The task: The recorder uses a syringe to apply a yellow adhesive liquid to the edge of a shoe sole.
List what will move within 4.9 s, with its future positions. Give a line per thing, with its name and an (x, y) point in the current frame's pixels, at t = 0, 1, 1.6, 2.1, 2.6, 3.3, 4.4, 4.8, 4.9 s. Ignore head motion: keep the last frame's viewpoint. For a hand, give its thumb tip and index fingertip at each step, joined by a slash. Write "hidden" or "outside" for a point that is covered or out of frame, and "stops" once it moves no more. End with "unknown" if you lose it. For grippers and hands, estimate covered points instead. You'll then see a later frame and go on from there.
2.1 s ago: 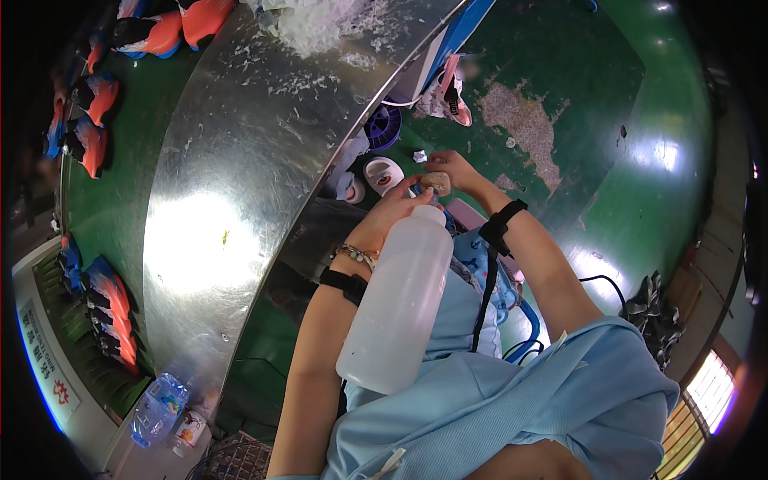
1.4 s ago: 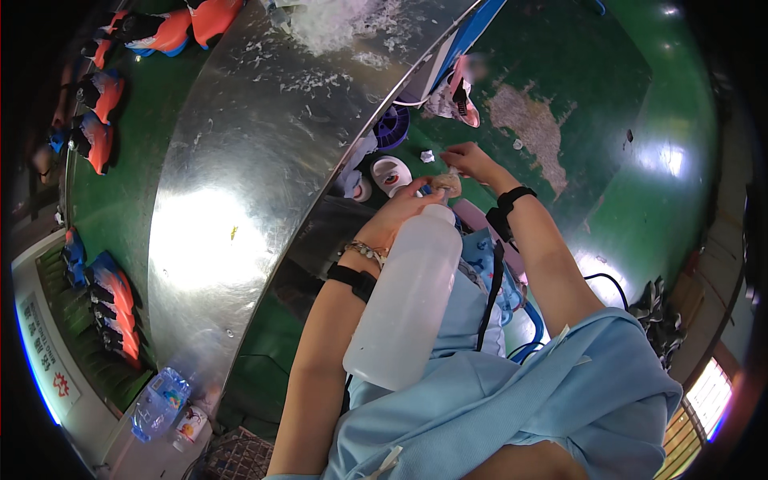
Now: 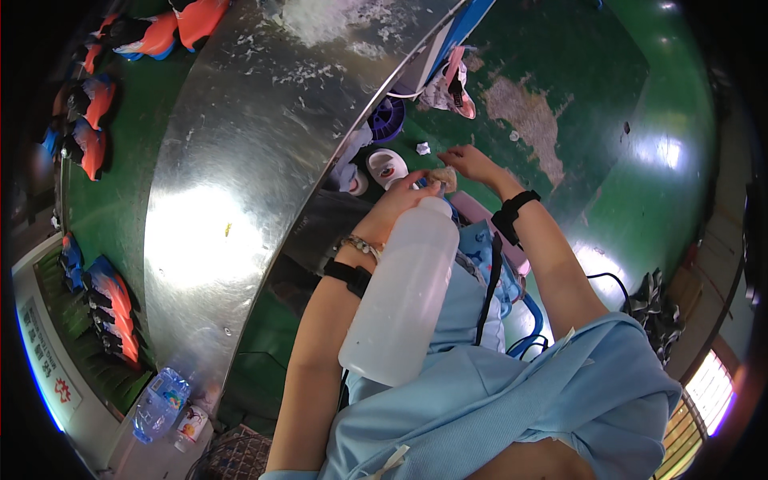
large white plastic bottle: (401, 293) (399, 290) (398, 289) (398, 290) (405, 290) (385, 311) (103, 85) (107, 54) (107, 54)
syringe with tan padded grip: (443, 179) (439, 175) (441, 173) (443, 173) (450, 172) (460, 146) (458, 16) outside outside
left hand: (438, 185)/(437, 172) (435, 184)/(434, 170) (436, 184)/(438, 171) (435, 182)/(437, 167) (441, 181)/(442, 170) (447, 207)/(451, 137) unknown
right hand: (444, 157)/(445, 160) (441, 149)/(447, 158) (441, 146)/(444, 157) (440, 146)/(446, 160) (447, 147)/(453, 159) (456, 114)/(458, 116) (488, 36)/(475, 26) outside outside

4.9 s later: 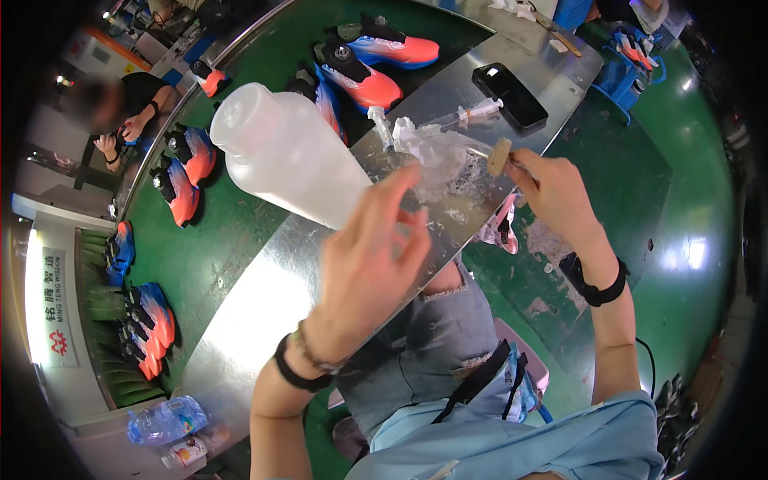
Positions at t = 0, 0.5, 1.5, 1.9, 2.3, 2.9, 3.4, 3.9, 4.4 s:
syringe with tan padded grip: (494, 156) (478, 144) (492, 172) (533, 219) (420, 350) (380, 396) (434, 336) (402, 336) (380, 361)
yellow needle tip: (326, 312) (326, 312) (326, 312) (326, 312) (326, 312) (326, 312) (331, 321) (335, 330) (324, 352)
left hand: (408, 209)/(396, 167) (411, 172)/(406, 149) (414, 192)/(424, 176) (417, 201)/(419, 171) (367, 357)/(343, 311) (326, 389)/(306, 384) (336, 307)/(323, 304) (333, 337)/(325, 318) (321, 357)/(322, 345)
right hand: (514, 169)/(517, 161) (501, 150)/(506, 142) (513, 177)/(507, 171) (548, 237)/(543, 221) (442, 353)/(437, 339) (407, 399)/(403, 387) (448, 350)/(448, 339) (417, 350)/(416, 338) (402, 370)/(400, 357)

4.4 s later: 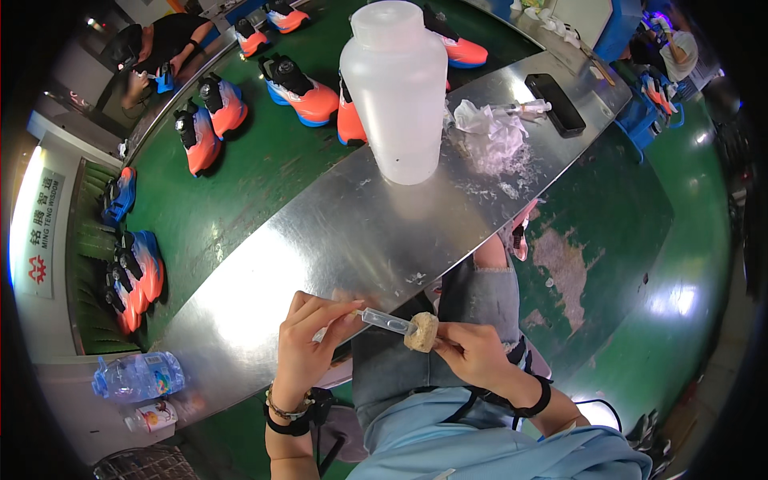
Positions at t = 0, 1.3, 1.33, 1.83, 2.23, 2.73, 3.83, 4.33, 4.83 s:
syringe with tan padded grip: (414, 330) (403, 344) (404, 343) (406, 352) (412, 359) (400, 361) (380, 374) (367, 367) (368, 365)
yellow needle tip: (358, 312) (338, 337) (338, 336) hidden hidden hidden (312, 352) (327, 356) (354, 363)
left hand: (350, 319)/(356, 304) (334, 340)/(341, 330) (333, 340)/(340, 331) (337, 358)/(343, 345) (350, 371)/(354, 363) (338, 369)/(341, 364) (309, 346)/(330, 350) (328, 372)/(336, 333) (367, 367)/(366, 346)
right hand: (432, 344)/(431, 331) (427, 353)/(428, 342) (427, 354)/(428, 342) (434, 358)/(433, 344) (441, 363)/(433, 349) (426, 369)/(420, 356) (411, 380)/(389, 388) (385, 386)/(374, 334) (383, 371)/(353, 392)

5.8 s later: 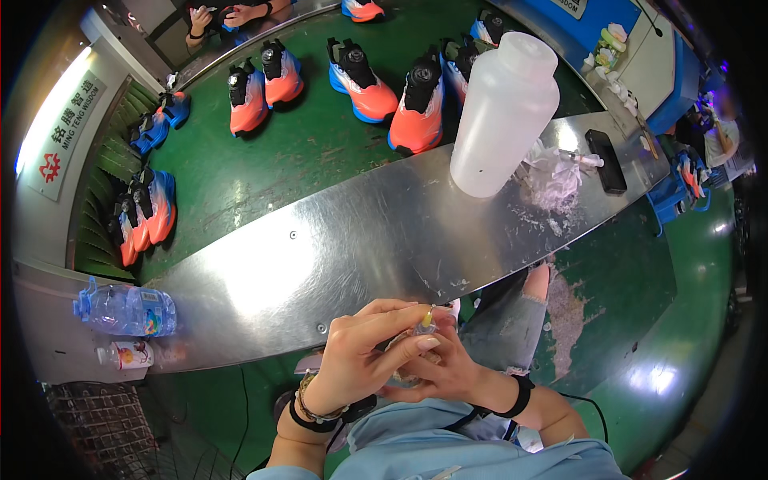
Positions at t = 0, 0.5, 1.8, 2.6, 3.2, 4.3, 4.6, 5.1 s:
syringe with tan padded grip: (420, 336) (423, 336) (525, 272) (568, 242) (565, 247) (577, 244) (591, 298) (555, 337)
yellow needle tip: (427, 318) (432, 316) (573, 221) hidden hidden hidden (536, 222) (470, 283)
coral and blue sneaker: (247, 98) (247, 98) (247, 98) (247, 98) (317, 72) (373, 242) (370, 286) (392, 281)
left hand: (422, 339)/(428, 316) (432, 342)/(434, 316) (351, 422)/(428, 326) (231, 115)/(215, 126) (267, 124)/(263, 129) (260, 209)/(268, 188) (388, 280)/(361, 197) (411, 308)/(397, 200)
right hand: (406, 364)/(374, 393) (412, 361)/(379, 386) (475, 306)/(485, 283) (559, 257)/(581, 232) (547, 270)/(569, 242) (608, 286)/(595, 227) (659, 378)/(640, 285) (638, 415)/(634, 362)

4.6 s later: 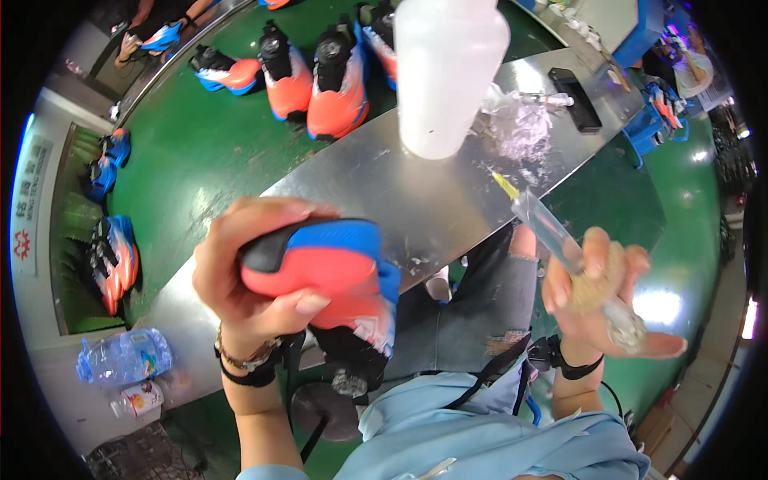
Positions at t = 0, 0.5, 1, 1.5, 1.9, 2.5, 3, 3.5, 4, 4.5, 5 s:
syringe with tan padded grip: (583, 269) (543, 331) (546, 315) (495, 293) (455, 289) (460, 314) (462, 300) (429, 278) (418, 296) (425, 318) (494, 358)
yellow needle tip: (505, 185) (434, 274) (435, 264) (402, 253) (368, 254) (386, 287) (398, 271) (375, 243) (365, 262) (369, 287) (420, 312)
coral and blue sneaker: (330, 288) (258, 286) (297, 253) (283, 212) (305, 213) (304, 242) (306, 256) (302, 264) (322, 298) (331, 302) (335, 297)
left hand: (331, 296)/(283, 204) (360, 327)/(321, 199) (365, 341)/(336, 194) (306, 298)/(282, 161) (237, 217)/(236, 145) (180, 181)/(213, 137) (188, 184)/(205, 177) (201, 290)/(212, 291) (317, 384)/(307, 355) (350, 389)/(347, 363) (383, 365)/(400, 318)
right hand: (667, 353)/(642, 254) (644, 421)/(639, 370) (644, 407)/(639, 354) (583, 368)/(570, 304) (552, 339)/(509, 313) (556, 339)/(489, 361) (549, 313)/(487, 345) (516, 293)/(447, 325) (496, 310)/(441, 343) (503, 340)/(458, 375) (572, 402)/(525, 418)

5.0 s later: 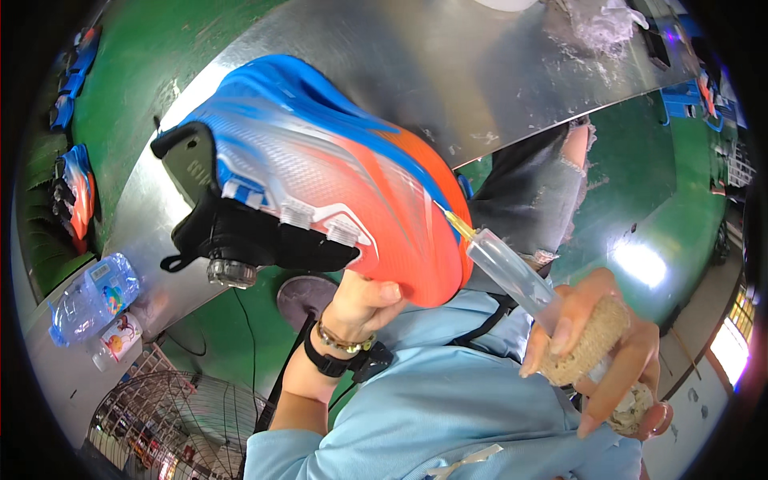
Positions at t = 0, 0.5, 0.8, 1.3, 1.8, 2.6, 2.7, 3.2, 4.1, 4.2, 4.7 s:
syringe with tan padded grip: (564, 324) (620, 321) (622, 312) (611, 296) (575, 313) (633, 98) (632, 100) (594, 228) (541, 187) (596, 171) (667, 103)
yellow needle tip: (458, 224) (535, 193) (549, 177) (551, 134) (527, 147) (546, 127) (548, 124) (565, 105) (488, 59) (578, 29) (667, 47)
coral and blue sneaker: (318, 186) (371, 147) (379, 124) (379, 57) (375, 40) (82, 125) (73, 131) stops
left hand: (387, 295)/(411, 220) (441, 222)/(454, 124) (460, 189)/(462, 96) (450, 89)/(471, 59) (413, 57)/(461, 69) (93, 133)/(97, 126) (94, 121)/(100, 110) (554, 74)/(579, 102) (473, 32)/(488, 76) outside/(360, 0) outside/(219, 6)
right hand: (652, 428)/(588, 428) (600, 441)/(603, 434) (603, 460)/(609, 450) (566, 457)/(578, 442) (587, 467)/(550, 429) (651, 153)/(617, 128) (656, 168)/(616, 135) (569, 307)/(565, 340) (518, 258)/(520, 267) (574, 231)/(586, 234) (653, 147)/(652, 95)

